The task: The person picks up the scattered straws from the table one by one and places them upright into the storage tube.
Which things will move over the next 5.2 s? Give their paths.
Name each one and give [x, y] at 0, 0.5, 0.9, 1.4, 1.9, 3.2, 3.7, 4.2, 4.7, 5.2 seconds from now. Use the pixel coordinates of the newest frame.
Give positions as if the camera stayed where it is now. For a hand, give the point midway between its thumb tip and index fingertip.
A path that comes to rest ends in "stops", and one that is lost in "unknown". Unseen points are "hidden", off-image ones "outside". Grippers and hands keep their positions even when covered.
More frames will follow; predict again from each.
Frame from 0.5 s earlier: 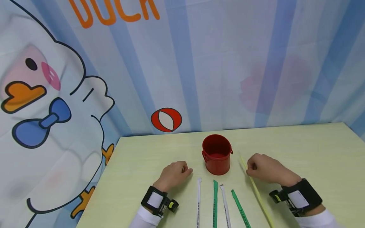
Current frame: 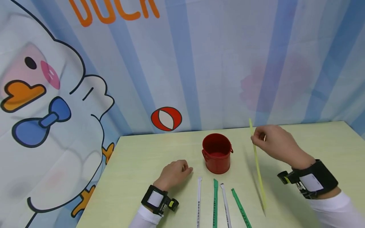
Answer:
yellow straw: [258, 166] [268, 116] [271, 104] [256, 108] [238, 123] [232, 133] stops
right hand: [248, 139] [269, 105] [274, 96] [260, 99] [241, 112] [233, 125] [235, 126] [241, 142] [245, 158] [244, 164]

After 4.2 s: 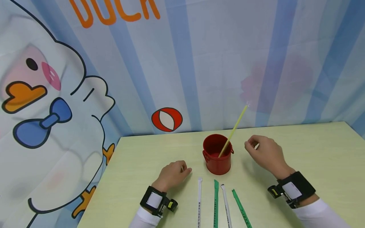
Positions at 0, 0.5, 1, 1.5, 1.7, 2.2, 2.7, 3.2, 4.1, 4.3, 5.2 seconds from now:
white wrapped straw: [200, 209] [200, 209] [200, 209] [200, 209] [200, 209] [200, 209] [200, 208] [194, 207] [191, 195] [190, 191] [191, 167]
left hand: [188, 167] [188, 167] [189, 168] [190, 169] [192, 170] [197, 181] [198, 185] [196, 183] [190, 168] [189, 163] [179, 142]
right hand: [241, 143] [246, 159] [245, 165] stops

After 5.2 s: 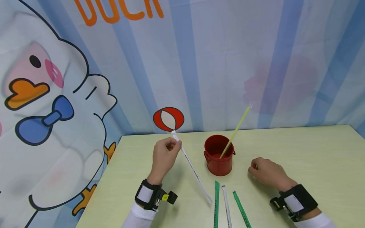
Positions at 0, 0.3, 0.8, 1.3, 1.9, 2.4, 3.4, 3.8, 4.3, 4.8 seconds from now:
white wrapped straw: [192, 167] [189, 158] [184, 145] [181, 136] [188, 135] [200, 144] [207, 148] stops
left hand: [180, 142] [175, 136] [167, 129] [163, 123] [172, 125] [182, 130] [193, 138] [194, 140] [195, 146] [196, 162]

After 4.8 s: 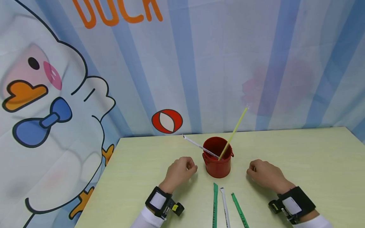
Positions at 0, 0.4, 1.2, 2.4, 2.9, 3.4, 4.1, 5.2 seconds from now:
green wrapped straw: [242, 217] [242, 217] [242, 217] [242, 217] [242, 216] [243, 216] [248, 215] [253, 201]
left hand: [194, 164] [195, 171] stops
right hand: [245, 168] [245, 168] [243, 172] [233, 192] [232, 192] [231, 192] [235, 188] [242, 172]

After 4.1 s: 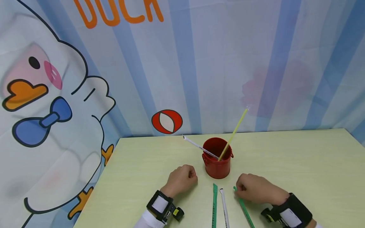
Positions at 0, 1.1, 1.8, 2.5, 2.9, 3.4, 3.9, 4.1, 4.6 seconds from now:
green wrapped straw: [248, 216] [253, 202] [251, 192] [249, 167] [245, 148] [241, 129] [235, 130] [233, 134] [230, 142]
right hand: [235, 189] [242, 173] [243, 160] [246, 137] [248, 122] [249, 108] [243, 110] [239, 113] [233, 123]

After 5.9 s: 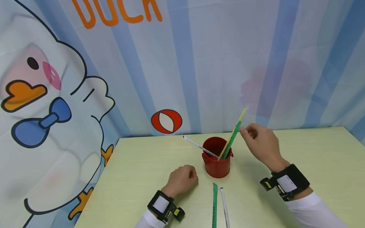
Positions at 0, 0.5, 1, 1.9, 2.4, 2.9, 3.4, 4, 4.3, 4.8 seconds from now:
green wrapped straw: [214, 212] [214, 212] [214, 212] [214, 212] [214, 212] [214, 212] [215, 212] [213, 213] [210, 213] [203, 202]
left hand: [194, 173] [195, 173] [195, 173] [195, 173] [201, 177] [212, 191] [213, 199] [211, 198] [208, 195] [201, 182]
right hand: [237, 131] [243, 149] [240, 164] [238, 172] stops

